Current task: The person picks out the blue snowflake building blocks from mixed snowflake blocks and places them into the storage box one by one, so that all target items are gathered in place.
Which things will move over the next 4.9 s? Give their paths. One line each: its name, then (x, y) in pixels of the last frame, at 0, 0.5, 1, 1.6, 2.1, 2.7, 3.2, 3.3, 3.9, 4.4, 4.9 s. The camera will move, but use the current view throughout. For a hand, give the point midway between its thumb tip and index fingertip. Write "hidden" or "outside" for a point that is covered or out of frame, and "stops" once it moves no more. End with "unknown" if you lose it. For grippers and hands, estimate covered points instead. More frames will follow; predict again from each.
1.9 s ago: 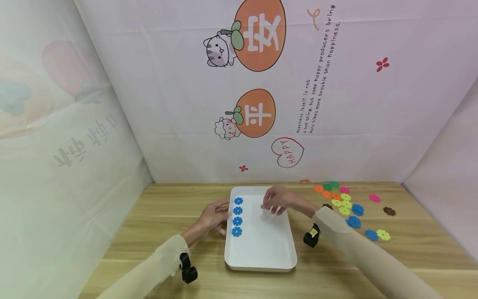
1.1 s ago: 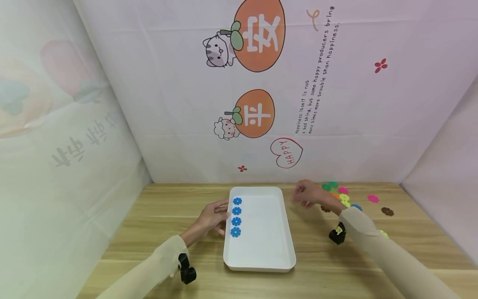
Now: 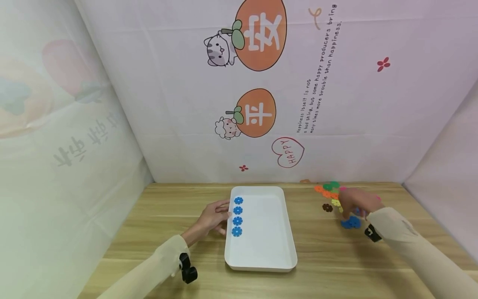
blue snowflake block: (355, 223) (349, 222) (344, 222) (340, 219) (317, 208) (296, 200) (281, 201) (278, 201) (264, 207) (252, 216) (243, 224)
blue snowflake block: (347, 224) (334, 221) (328, 221) stops
blue snowflake block: (356, 224) (348, 224) (343, 223) stops
right hand: (350, 215) (347, 219) (342, 221) (341, 214) (321, 204) (303, 199) (288, 199) (285, 199) (271, 206) (259, 213) (251, 221)

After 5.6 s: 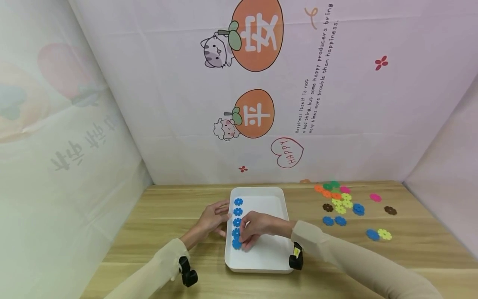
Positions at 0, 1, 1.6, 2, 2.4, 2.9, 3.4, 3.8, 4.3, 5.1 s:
right hand: (244, 238) (245, 239) (248, 222) (257, 217) (270, 209) (292, 202) (316, 203) (331, 207) (330, 217) (327, 215)

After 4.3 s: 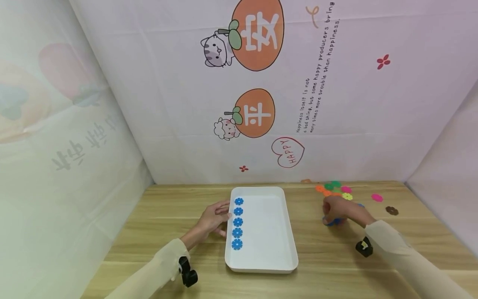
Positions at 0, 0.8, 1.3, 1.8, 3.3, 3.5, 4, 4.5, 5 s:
blue snowflake block: (330, 223) (326, 219) (316, 217) (300, 203) (266, 214) (262, 218) (252, 230) (243, 248) (238, 259)
right hand: (331, 217) (328, 215) (321, 213) (306, 201) (274, 212) (268, 215) (257, 227) (248, 243) (242, 254)

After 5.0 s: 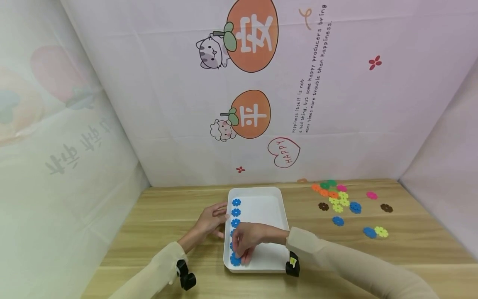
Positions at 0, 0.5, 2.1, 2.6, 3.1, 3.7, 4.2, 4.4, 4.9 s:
blue snowflake block: (356, 207) (356, 207) (356, 207) (353, 205) (329, 197) (302, 187) (274, 187) (264, 191) (253, 200)

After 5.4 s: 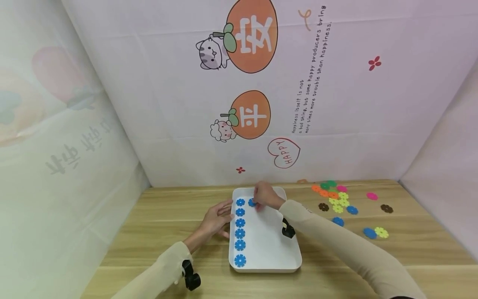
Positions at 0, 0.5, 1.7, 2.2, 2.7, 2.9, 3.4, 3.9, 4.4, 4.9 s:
blue snowflake block: (353, 210) (353, 210) (353, 210) (353, 210) (353, 210) (354, 212) (355, 213) (344, 204) (306, 190) (279, 189)
right hand: (259, 199) (258, 198) (285, 186) (319, 191) unknown

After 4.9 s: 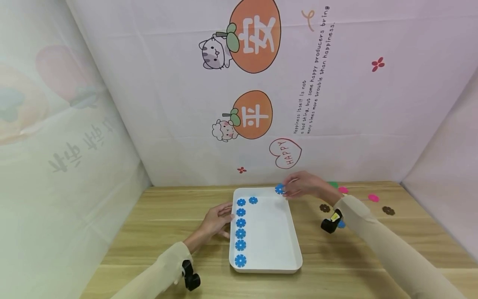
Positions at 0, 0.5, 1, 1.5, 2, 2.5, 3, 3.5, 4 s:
blue snowflake block: (280, 189) (264, 195) (255, 210) stops
right hand: (288, 188) (271, 195) (261, 205) (261, 207) (266, 202) (284, 194) (314, 197) (346, 213) (372, 230)

